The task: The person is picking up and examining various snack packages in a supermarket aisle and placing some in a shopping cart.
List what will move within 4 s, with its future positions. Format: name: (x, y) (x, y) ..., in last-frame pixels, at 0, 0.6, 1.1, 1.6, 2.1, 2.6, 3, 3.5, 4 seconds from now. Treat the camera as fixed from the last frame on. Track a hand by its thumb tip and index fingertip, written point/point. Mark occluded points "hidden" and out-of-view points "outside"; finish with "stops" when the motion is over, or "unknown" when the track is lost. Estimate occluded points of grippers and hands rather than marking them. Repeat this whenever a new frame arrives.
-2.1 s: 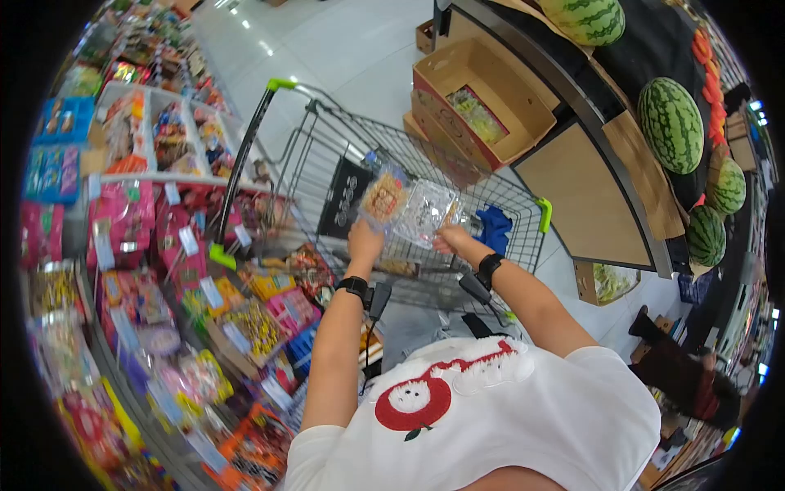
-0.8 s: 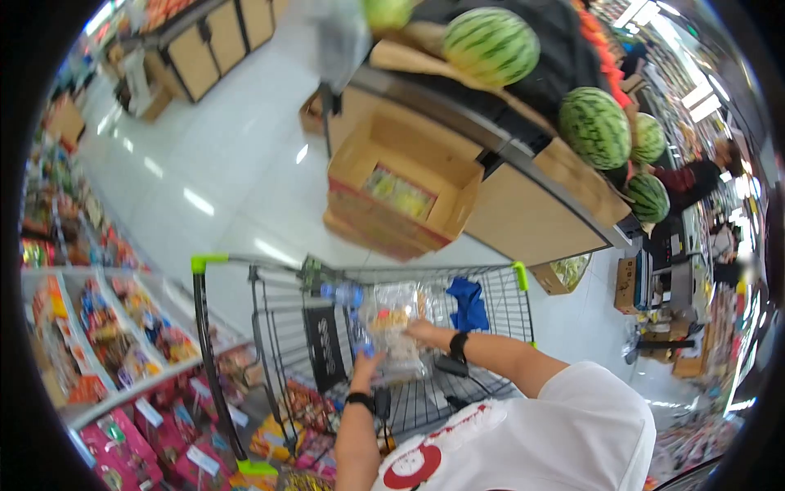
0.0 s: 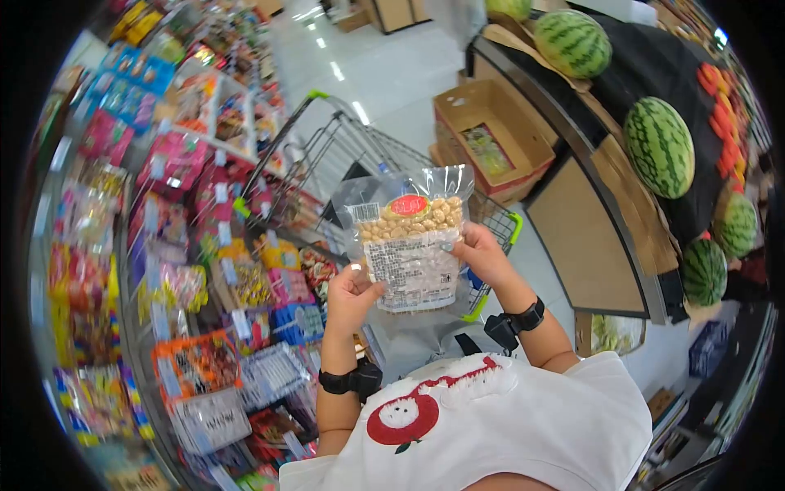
clear bag of peanuts with red label: (408, 239) outside outside outside outside outside outside outside outside
left hand: (384, 285)/(378, 263) outside outside outside outside outside outside outside outside
right hand: (446, 246)/(436, 236) (351, 486)/(330, 476) outside outside outside outside outside outside outside

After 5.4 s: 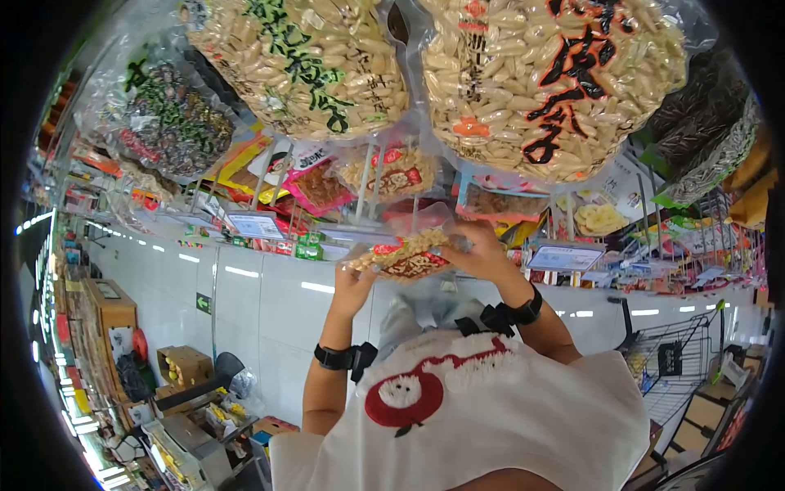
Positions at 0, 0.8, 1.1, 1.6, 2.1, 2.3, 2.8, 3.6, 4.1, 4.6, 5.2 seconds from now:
clear bag of peanuts with red label: (405, 252) (396, 239) (394, 210) (393, 181) (399, 168) (399, 175) stops
white banana chips pouch: hidden hidden hidden hidden hidden hidden (635, 362) (635, 362) (635, 362) (634, 367) (661, 399)
left hand: (376, 264)/(379, 256) (355, 244)/(361, 237) (354, 224)/(355, 216) (363, 187)/(354, 185) (366, 187)/(354, 178) (353, 218)/(334, 194) outside (687, 458)/(684, 461) (662, 367)/(661, 365) (649, 367)/(648, 364) (675, 400)/(673, 402)
right hand: (440, 251)/(441, 230) (427, 244)/(436, 228) (428, 221)/(437, 214) (424, 187)/(431, 181) (427, 196)/(437, 193) (439, 227)/(452, 219) outside (679, 486)/(680, 482) (652, 377)/(647, 383) (640, 375)/(636, 378) (666, 411)/(663, 414)

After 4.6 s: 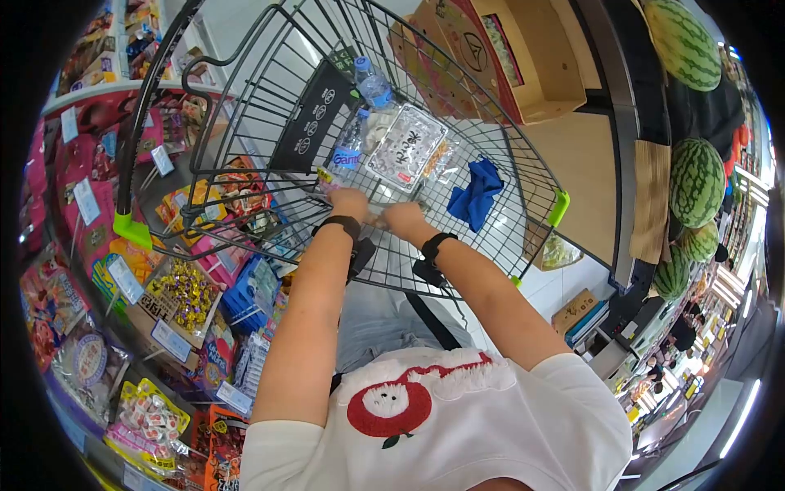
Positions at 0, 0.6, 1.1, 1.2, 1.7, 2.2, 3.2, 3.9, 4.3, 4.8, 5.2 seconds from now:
white banana chips pouch: (372, 209) (436, 251) (459, 373) (459, 390) (467, 484) outside outside outside (476, 488) outside outside
left hand: (363, 211)/(355, 203) (435, 254)/(441, 246) (538, 375)/(539, 365) (534, 377)/(533, 365) outside outside outside outside outside (429, 489)/(422, 488) outside
right hand: (386, 225)/(392, 221) (469, 280)/(477, 274) (511, 386)/(491, 369) (515, 398)/(491, 389) (504, 470)/(479, 473) (486, 490)/(483, 489) outside outside (474, 478)/(472, 476) (418, 486)/(411, 484) (396, 490)/(391, 489)

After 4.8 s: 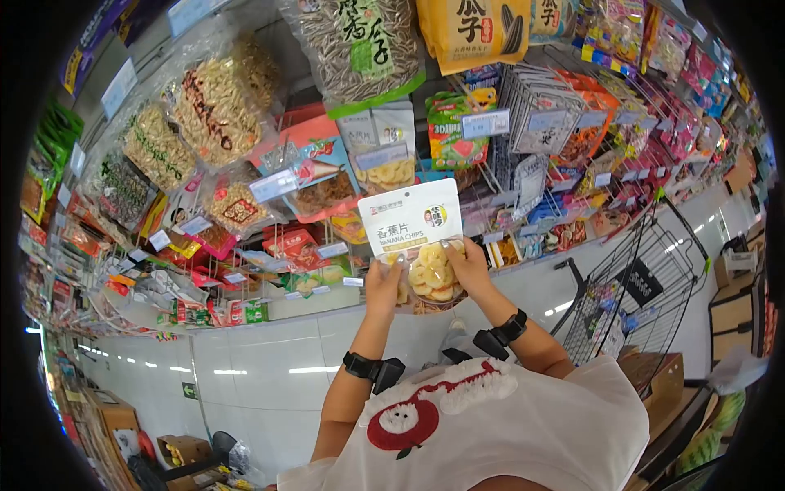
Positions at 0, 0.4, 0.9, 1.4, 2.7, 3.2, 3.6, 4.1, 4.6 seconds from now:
white banana chips pouch: (416, 243) (401, 205) (390, 189) (385, 180) (381, 157) (387, 159) (386, 158) (389, 150) (389, 150)
left hand: (400, 259)/(396, 249) (385, 225)/(379, 214) (376, 210)/(372, 205) (372, 205)/(369, 200) (369, 174)/(350, 155) (391, 181)/(369, 167) (380, 180)/(358, 162) (470, 217)/(453, 201) (654, 312)/(658, 311)
right hand: (446, 248)/(445, 240) (430, 211)/(430, 205) (420, 196)/(421, 190) (414, 188)/(415, 185) (401, 173)/(404, 155) (410, 174)/(419, 151) (401, 177)/(421, 159) (515, 259)/(515, 254) (633, 336)/(627, 334)

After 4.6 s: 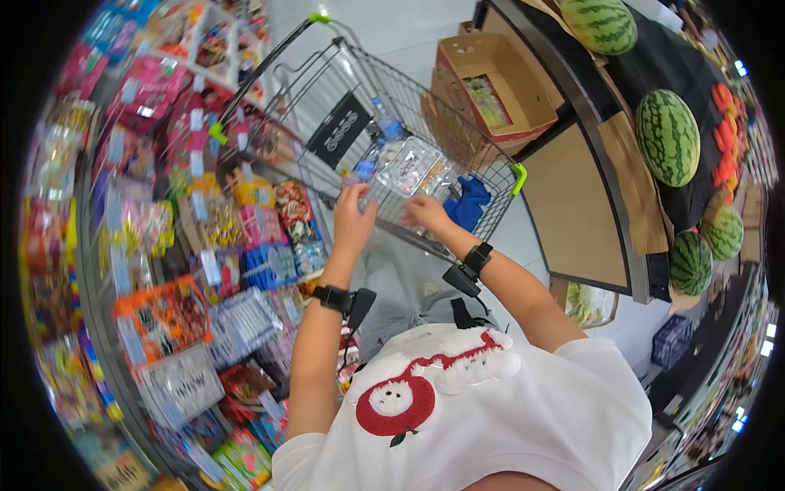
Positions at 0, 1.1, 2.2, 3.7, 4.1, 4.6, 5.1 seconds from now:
white dried fig pouch with black border: (410, 167) (412, 162) (493, 214) outside outside outside outside
left hand: (370, 200)/(368, 188) (384, 174)/(381, 179) (454, 245)/(464, 244) outside outside outside outside
right hand: (406, 205)/(403, 208) (412, 163)/(412, 171) (493, 210)/(507, 186) outside outside outside outside

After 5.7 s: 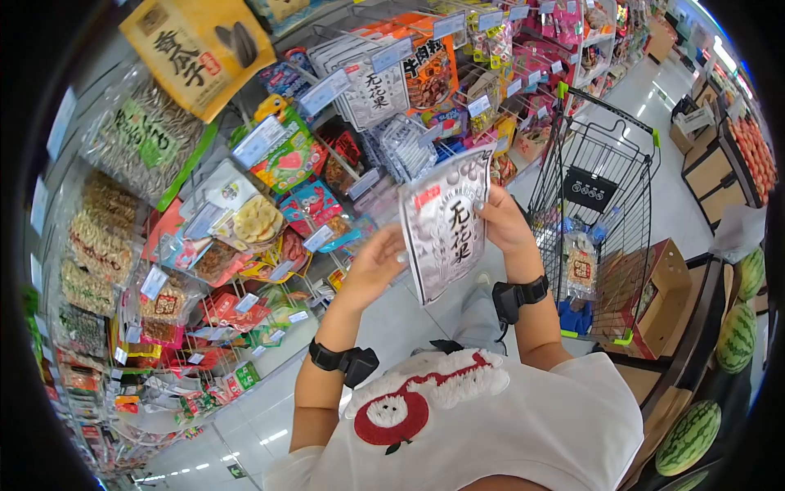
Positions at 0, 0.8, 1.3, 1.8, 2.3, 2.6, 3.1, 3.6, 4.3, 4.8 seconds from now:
white dried fig pouch with black border: (446, 225) (416, 119) (408, 108) (396, 104) (391, 107) (394, 105) (392, 109) (384, 102) (374, 100) (374, 100)
left hand: (411, 258)/(412, 227) (394, 113)/(389, 107) (382, 108)/(375, 99) (367, 109)/(351, 98) (272, 102)/(290, 86) (265, 143)/(278, 125) (378, 112)/(366, 111) (369, 104)/(356, 109) (526, 184)/(528, 175) (570, 243)/(566, 235)
right hand: (474, 205)/(460, 188) (429, 97)/(427, 91) (415, 82)/(413, 75) (408, 80)/(407, 76) (402, 82)/(401, 80) (402, 82)/(404, 82) (403, 85)/(403, 83) (394, 87)/(400, 79) (550, 192)/(560, 190) (556, 271)/(549, 277)

